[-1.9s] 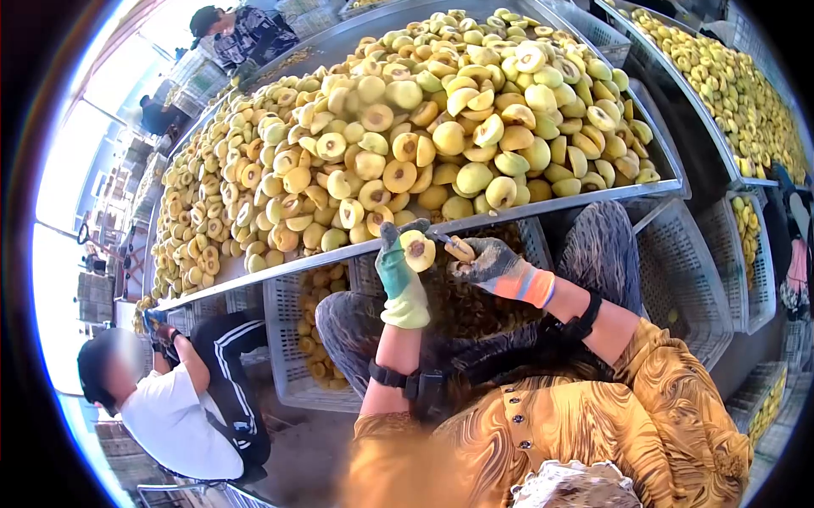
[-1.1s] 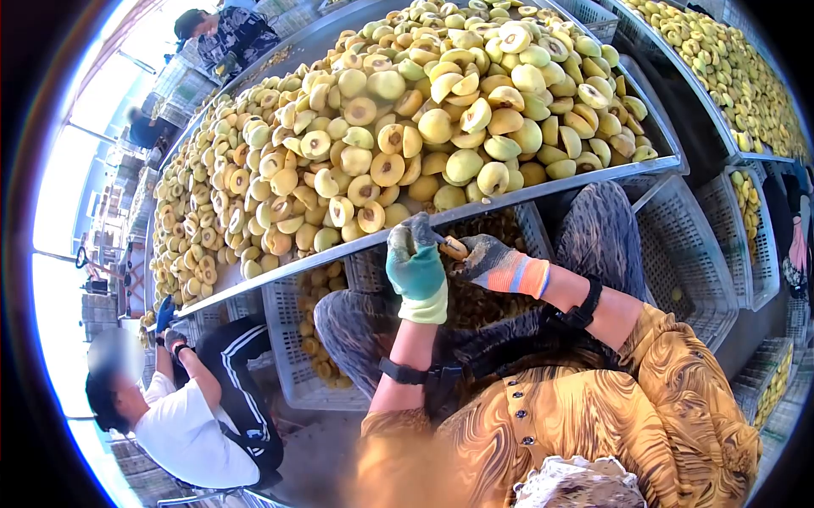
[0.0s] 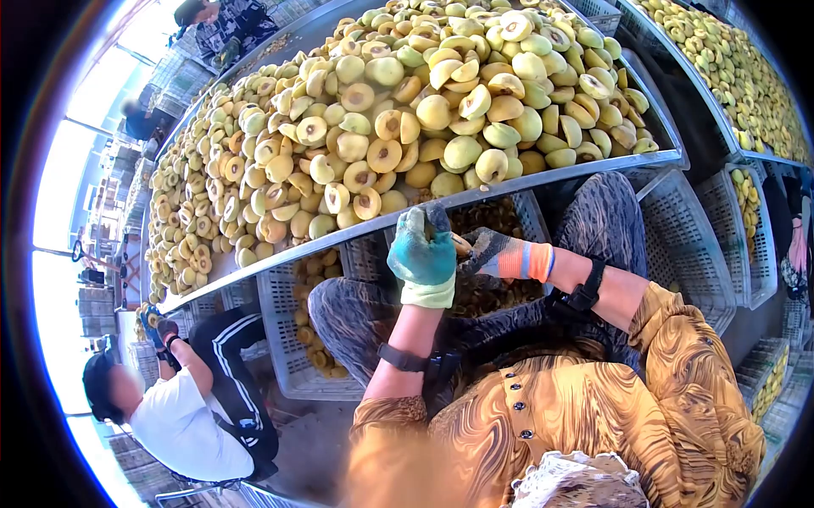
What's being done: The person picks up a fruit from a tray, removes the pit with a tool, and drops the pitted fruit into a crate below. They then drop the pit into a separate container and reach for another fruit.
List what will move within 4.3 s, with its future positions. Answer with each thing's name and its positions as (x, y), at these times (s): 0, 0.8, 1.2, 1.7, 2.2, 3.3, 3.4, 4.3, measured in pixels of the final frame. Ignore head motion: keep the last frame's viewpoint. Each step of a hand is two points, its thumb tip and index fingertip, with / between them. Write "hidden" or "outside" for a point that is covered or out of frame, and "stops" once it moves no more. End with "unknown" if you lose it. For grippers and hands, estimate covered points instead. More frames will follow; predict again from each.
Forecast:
wooden-handled pitting knife: (459, 244) (459, 252) (465, 266) (471, 289) (464, 280) (456, 255) (461, 242) (466, 243)
yellow peach half: (429, 234) hidden hidden hidden hidden (394, 267) (359, 277) hidden
peach pit with yellow flesh: hidden hidden hidden hidden hidden (439, 239) (448, 225) (455, 232)
left hand: (439, 209)/(431, 212) (451, 219)/(457, 225) (466, 241)/(465, 240) (454, 260)/(454, 247) (456, 242)/(448, 237) (362, 248)/(385, 236) (324, 269)/(343, 247) (349, 352)/(344, 354)
right hand: (461, 271)/(468, 267) (470, 277)/(483, 283) (479, 293)/(493, 292) (478, 314)/(475, 317) (470, 304)/(477, 311) (454, 280)/(449, 277) (455, 260)/(448, 258) (459, 267)/(466, 261)

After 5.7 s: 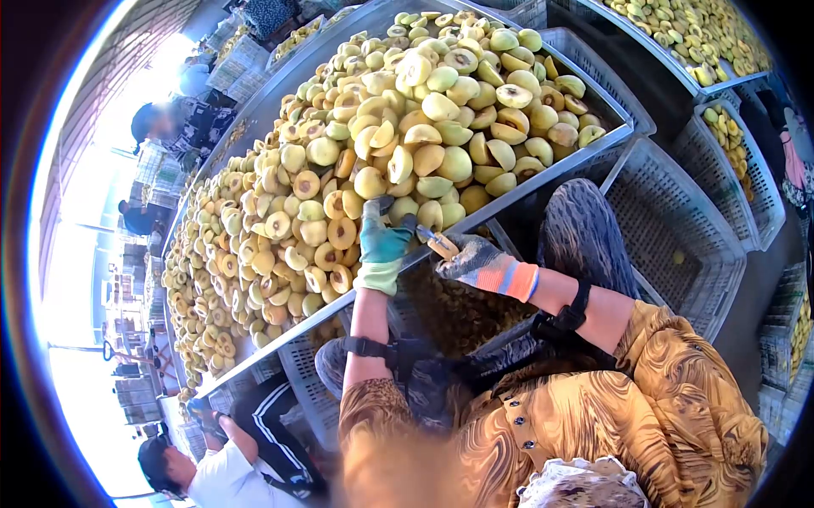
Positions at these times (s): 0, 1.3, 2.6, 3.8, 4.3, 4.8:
wooden-handled pitting knife: (439, 244) (408, 279) (405, 292) (419, 313) (420, 344) (427, 293)
yellow peach half: hidden (375, 282) (384, 291) (399, 311) (410, 315) (352, 303)
peach pit with yellow flesh: hidden hidden hidden (398, 313) (397, 341) (405, 317)
left hand: (407, 216)/(392, 201) (354, 278)/(358, 258) (372, 269)/(380, 266) (394, 288)/(412, 289) (390, 298)/(409, 291) (323, 303)/(331, 283)
right hand: (439, 263)/(430, 245) (410, 301)/(398, 282) (412, 314)/(398, 298) (433, 337)/(441, 337) (436, 350)/(440, 363) (424, 311)/(433, 313)

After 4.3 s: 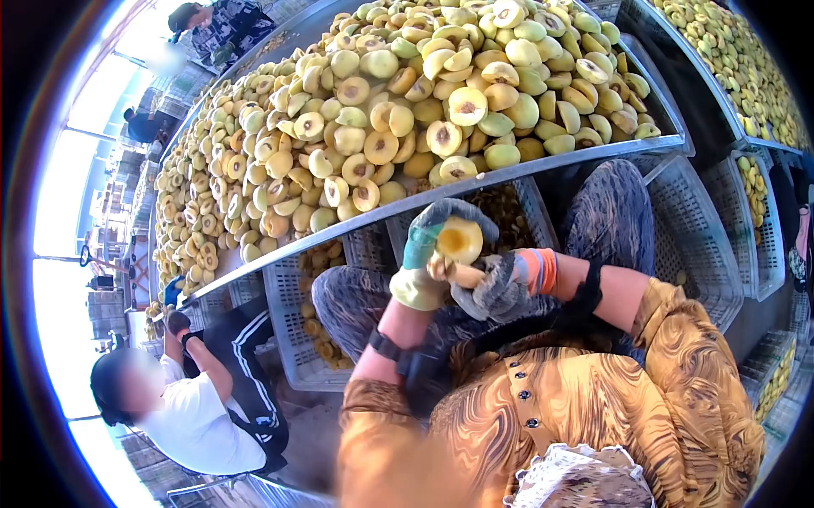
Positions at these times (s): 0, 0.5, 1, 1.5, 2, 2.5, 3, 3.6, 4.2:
wooden-handled pitting knife: (464, 274) (463, 230) (477, 185) (487, 170) (467, 179) (451, 207) (453, 218) (458, 219) (449, 211)
yellow peach half: (459, 240) (392, 214) hidden hidden hidden hidden hidden hidden hidden
yellow peach half: hidden hidden hidden (436, 143) (443, 196) (413, 194) (424, 204) (429, 210) (426, 201)
peach pit with yellow flesh: (439, 267) (432, 250) hidden hidden hidden hidden hidden hidden hidden
left hand: (443, 216)/(463, 214) (360, 206)/(371, 188) (431, 153)/(399, 132) (451, 142)/(426, 129) (422, 180)/(428, 173) (393, 176)/(401, 168) (435, 183)/(429, 174) (444, 195)/(437, 181) (421, 191)/(418, 178)
right hand: (484, 284)/(481, 301) (455, 248)/(462, 253) (466, 208)/(468, 205) (478, 191)/(470, 174) (454, 204)/(448, 184) (448, 230)/(438, 208) (445, 239)/(437, 227) (449, 241)/(451, 241) (449, 239)/(442, 221)

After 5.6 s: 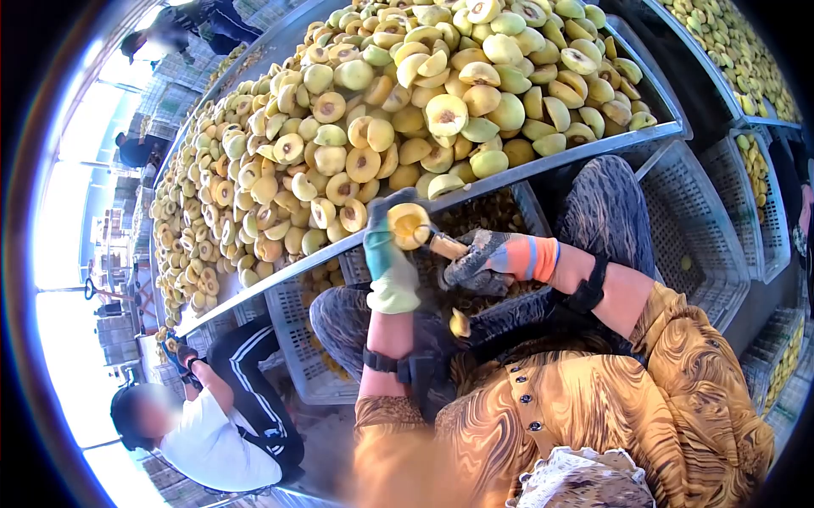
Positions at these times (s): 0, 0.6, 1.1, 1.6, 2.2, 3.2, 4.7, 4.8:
wooden-handled pitting knife: (445, 245) (443, 227) (463, 184) (461, 180) (454, 191) (436, 247) (460, 195) (454, 200)
yellow peach half: hidden hidden hidden (375, 101) (426, 208) (399, 239) hidden hidden
yellow peach half: hidden hidden hidden hidden hidden hidden (392, 143) (386, 170)
left hand: (384, 203)/(408, 196) (323, 247)/(289, 234) (394, 154)/(380, 148) (401, 134)/(384, 110) (417, 226)/(402, 184) (399, 215)/(398, 207) (387, 131)/(389, 120) (369, 156)/(387, 151)
right hand: (454, 273)/(454, 274) (442, 249)/(436, 243) (461, 211)/(451, 197) (449, 201)/(447, 194) (441, 206)/(437, 198) (433, 271)/(420, 254) (457, 223)/(449, 209) (455, 229)/(441, 213)

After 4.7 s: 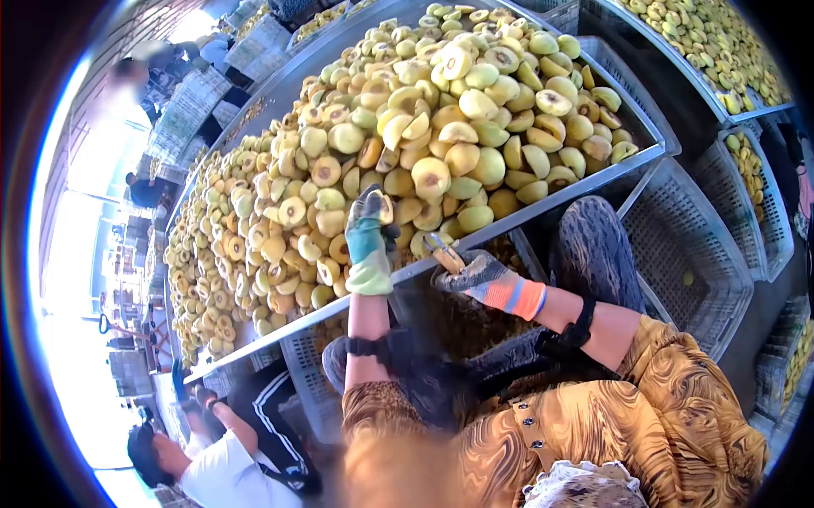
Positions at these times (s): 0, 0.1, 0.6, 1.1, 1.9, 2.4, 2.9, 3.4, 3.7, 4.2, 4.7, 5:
wooden-handled pitting knife: (445, 255) (440, 261) (431, 273) (431, 286) (441, 296) (437, 299) (437, 310) (437, 322) (438, 332) (429, 310) (449, 276) (446, 295)
yellow peach half: (383, 210) (379, 236) (403, 282) (407, 285) (408, 296) (415, 298) (421, 299) (421, 309) (423, 320) (329, 348) hidden hidden
peach pit with yellow flesh: hidden hidden hidden hidden hidden hidden hidden hidden (418, 328) (414, 298) hidden hidden
left hand: (377, 199)/(378, 187) (362, 225)/(379, 218) (387, 269)/(399, 256) (388, 268)/(397, 260) (415, 271)/(418, 274) (412, 270)/(422, 270) (418, 282)/(427, 283) (414, 291)/(433, 293) (416, 298)/(436, 304) (296, 347)/(309, 324) (339, 380)/(337, 384) (361, 372)/(359, 379)
right hand: (444, 282)/(437, 269) (442, 288)/(429, 273) (429, 296)/(420, 279) (437, 310)/(425, 291) (449, 319)/(444, 308) (445, 329)/(454, 324) (447, 335)/(457, 335) (457, 341)/(457, 349) (454, 343)/(456, 356) (432, 335)/(432, 331) (442, 295)/(441, 301) (443, 316)/(453, 315)

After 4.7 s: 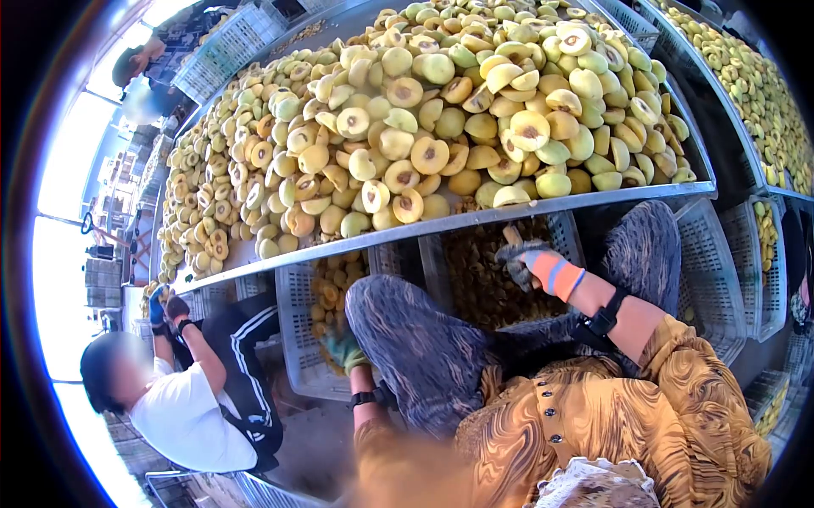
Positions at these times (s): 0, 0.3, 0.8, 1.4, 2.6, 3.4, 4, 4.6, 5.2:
wooden-handled pitting knife: (513, 236) (502, 256) (482, 265) (507, 234) (515, 266) (516, 217) (513, 239) (520, 221) (523, 216)
yellow peach half: hidden hidden (366, 158) (470, 218) (497, 253) (496, 247) hidden hidden hidden
yellow peach half: (429, 155) (429, 155) (429, 155) (429, 155) (429, 155) (429, 155) (433, 153) (467, 208) (474, 213)
left hand: (337, 327)/(333, 332) (360, 323)/(356, 331) (377, 164)/(351, 146) (444, 199)/(458, 185) (482, 210)/(512, 228) (480, 217)/(485, 207) (445, 159)/(426, 122) (473, 178)/(479, 178) (473, 191)/(477, 182)
right hand: (499, 253)/(497, 260) (494, 276)/(502, 278) (483, 289)/(475, 273) (505, 256)/(492, 233) (528, 298)/(543, 299) (506, 241)/(503, 223) (515, 258)/(508, 244) (517, 248)/(508, 224) (511, 243)/(505, 229)

